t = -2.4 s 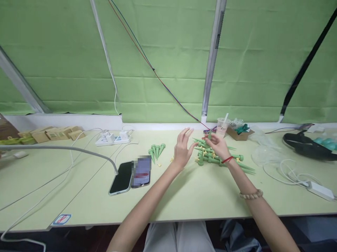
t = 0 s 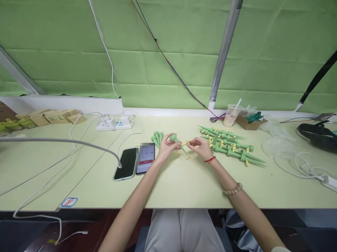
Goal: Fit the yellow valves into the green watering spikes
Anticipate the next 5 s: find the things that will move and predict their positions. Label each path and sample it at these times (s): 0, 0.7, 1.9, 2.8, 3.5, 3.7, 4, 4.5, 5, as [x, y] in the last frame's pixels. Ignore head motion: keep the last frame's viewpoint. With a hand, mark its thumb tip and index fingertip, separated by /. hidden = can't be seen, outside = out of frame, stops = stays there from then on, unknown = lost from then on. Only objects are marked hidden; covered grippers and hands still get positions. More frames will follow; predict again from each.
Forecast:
green watering spike: [176, 141] [181, 140] [182, 147] [183, 147] [182, 149] stops
yellow valve: [184, 143] [190, 140] [187, 145] [187, 146] [184, 152] stops
left hand: [181, 143]/[176, 134] [183, 141]/[183, 139] [189, 153]/[186, 137] [190, 152]/[185, 137] [180, 145]/[183, 147] [176, 141]/[182, 147] [177, 143]/[182, 151] [178, 143]/[183, 150] [176, 141]/[182, 148]
right hand: [187, 145]/[188, 145] [193, 138]/[190, 138] [188, 145]/[188, 145] [187, 146]/[187, 147] [182, 151]/[187, 159] [182, 150]/[185, 158] [182, 152]/[185, 161] [183, 150]/[186, 159] [182, 153]/[183, 161]

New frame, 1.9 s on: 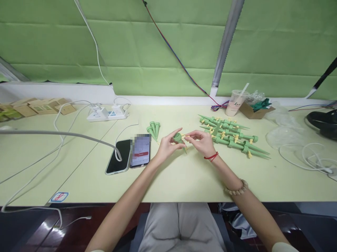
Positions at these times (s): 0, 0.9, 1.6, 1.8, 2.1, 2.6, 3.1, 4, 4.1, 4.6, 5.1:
green watering spike: [178, 139] [179, 139] [178, 142] [176, 140] [176, 141] [177, 142] [176, 140] [178, 142] [178, 142] [169, 138] [171, 140]
yellow valve: [184, 137] [184, 138] [180, 145] [178, 144] [179, 144] [179, 144] [180, 145] [179, 145] [180, 145] [174, 139] [175, 140]
left hand: [186, 146]/[182, 128] [187, 144]/[182, 128] [176, 137]/[180, 139] [171, 133]/[178, 139] [172, 135]/[179, 143] [174, 135]/[179, 142] [171, 133]/[178, 140] unknown
right hand: [185, 137]/[185, 137] [183, 138]/[184, 139] [178, 143]/[183, 152] [179, 143]/[182, 151] [178, 145]/[181, 155] [179, 143]/[183, 152] [178, 146]/[180, 154] [177, 147]/[181, 152] [179, 142]/[183, 153] [184, 149]/[183, 146] [181, 142]/[179, 140]

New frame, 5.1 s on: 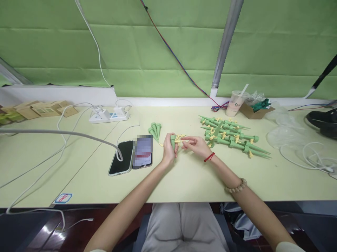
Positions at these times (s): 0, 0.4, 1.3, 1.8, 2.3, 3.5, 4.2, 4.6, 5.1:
green watering spike: [173, 141] [171, 140] [179, 143] [177, 142] [178, 143] [174, 140] [181, 142] [178, 142] [177, 138]
yellow valve: [177, 141] [175, 140] [183, 147] [181, 144] [182, 146] [178, 142] [183, 146] [182, 145] [182, 139]
left hand: [171, 134]/[176, 136] [169, 136]/[173, 135] [175, 139]/[181, 139] [174, 140]/[178, 139] [173, 139]/[179, 139] [169, 134]/[176, 137] [178, 138]/[182, 139] [178, 140]/[180, 138] [173, 130]/[180, 131]
right hand: [183, 142]/[180, 140] [183, 140]/[183, 136] [182, 140]/[188, 154] [182, 140]/[188, 151] [181, 140]/[187, 154] [180, 147]/[181, 142] [183, 139]/[186, 153] [182, 140]/[187, 152] [192, 135]/[187, 134]

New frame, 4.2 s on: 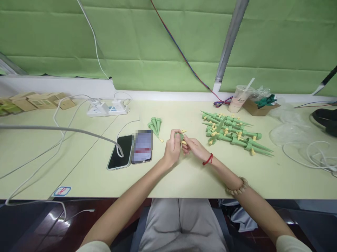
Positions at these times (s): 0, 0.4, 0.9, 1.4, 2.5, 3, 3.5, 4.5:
green watering spike: [215, 136] [215, 136] [215, 136] hidden [221, 123] [225, 122] [231, 119] [242, 153]
green watering spike: [181, 138] [179, 137] [179, 134] [236, 129] [214, 133] [216, 134] [217, 134] [224, 147]
yellow valve: [210, 143] [210, 143] hidden hidden hidden hidden hidden [237, 150]
yellow valve: [183, 142] [182, 141] [182, 134] hidden [207, 137] [210, 138] [210, 135] [212, 145]
left hand: [179, 134]/[182, 134] [178, 135]/[180, 134] [174, 125]/[181, 126] [215, 121]/[219, 111] [214, 138]/[215, 133] [217, 144]/[215, 133] [214, 145]/[214, 131] [213, 146]/[219, 142]
right hand: [183, 135]/[186, 149] [183, 135]/[187, 148] [193, 131]/[188, 130] [231, 134]/[227, 127] [218, 119]/[217, 118] [222, 119]/[220, 116] [227, 115]/[226, 111] [242, 155]/[240, 151]

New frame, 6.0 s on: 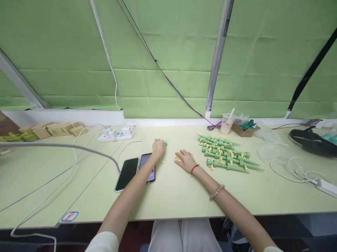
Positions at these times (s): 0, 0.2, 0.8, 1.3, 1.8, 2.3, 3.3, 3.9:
green watering spike: [164, 143] [170, 144] [173, 148] [177, 150] [178, 150] [178, 150] hidden [174, 154]
yellow valve: hidden hidden [184, 155] [188, 146] [188, 146] [191, 147] [181, 154] [178, 158]
left hand: [165, 146]/[165, 145] [170, 147]/[172, 146] [174, 143]/[176, 145] [182, 151]/[178, 143] [183, 151]/[182, 147] [185, 153]/[179, 144] unknown
right hand: [175, 161]/[176, 153] [179, 159]/[178, 157] [187, 156]/[184, 154] [187, 146]/[185, 145] [187, 148]/[186, 143] [190, 142]/[189, 143] [180, 154]/[179, 153] [175, 158]/[176, 159]

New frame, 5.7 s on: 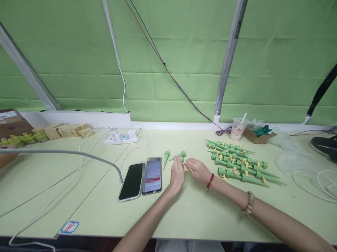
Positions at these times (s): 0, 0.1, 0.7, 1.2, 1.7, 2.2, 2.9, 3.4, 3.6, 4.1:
green watering spike: [182, 160] [183, 163] [184, 162] [187, 163] [180, 158] [182, 159] [187, 161] [187, 161] [187, 161] [190, 162]
yellow valve: [184, 163] [184, 165] [186, 165] [189, 166] [182, 160] [186, 162] [190, 165] [191, 165] [192, 166] [194, 168]
left hand: [180, 157]/[183, 161] [181, 158]/[183, 159] [183, 160]/[186, 161] [184, 160]/[187, 165] [175, 155]/[179, 155] [180, 156]/[183, 157] [186, 160]/[188, 158] [187, 161]/[189, 158] [187, 161]/[189, 158] [189, 163]/[191, 159]
right hand: [184, 163]/[187, 171] [186, 159]/[188, 172] [187, 159]/[190, 172] [187, 167]/[190, 173] [192, 169]/[193, 166] [195, 163]/[192, 162] [191, 166]/[191, 168] [192, 164]/[197, 174] [193, 162]/[196, 175] [195, 164]/[198, 176]

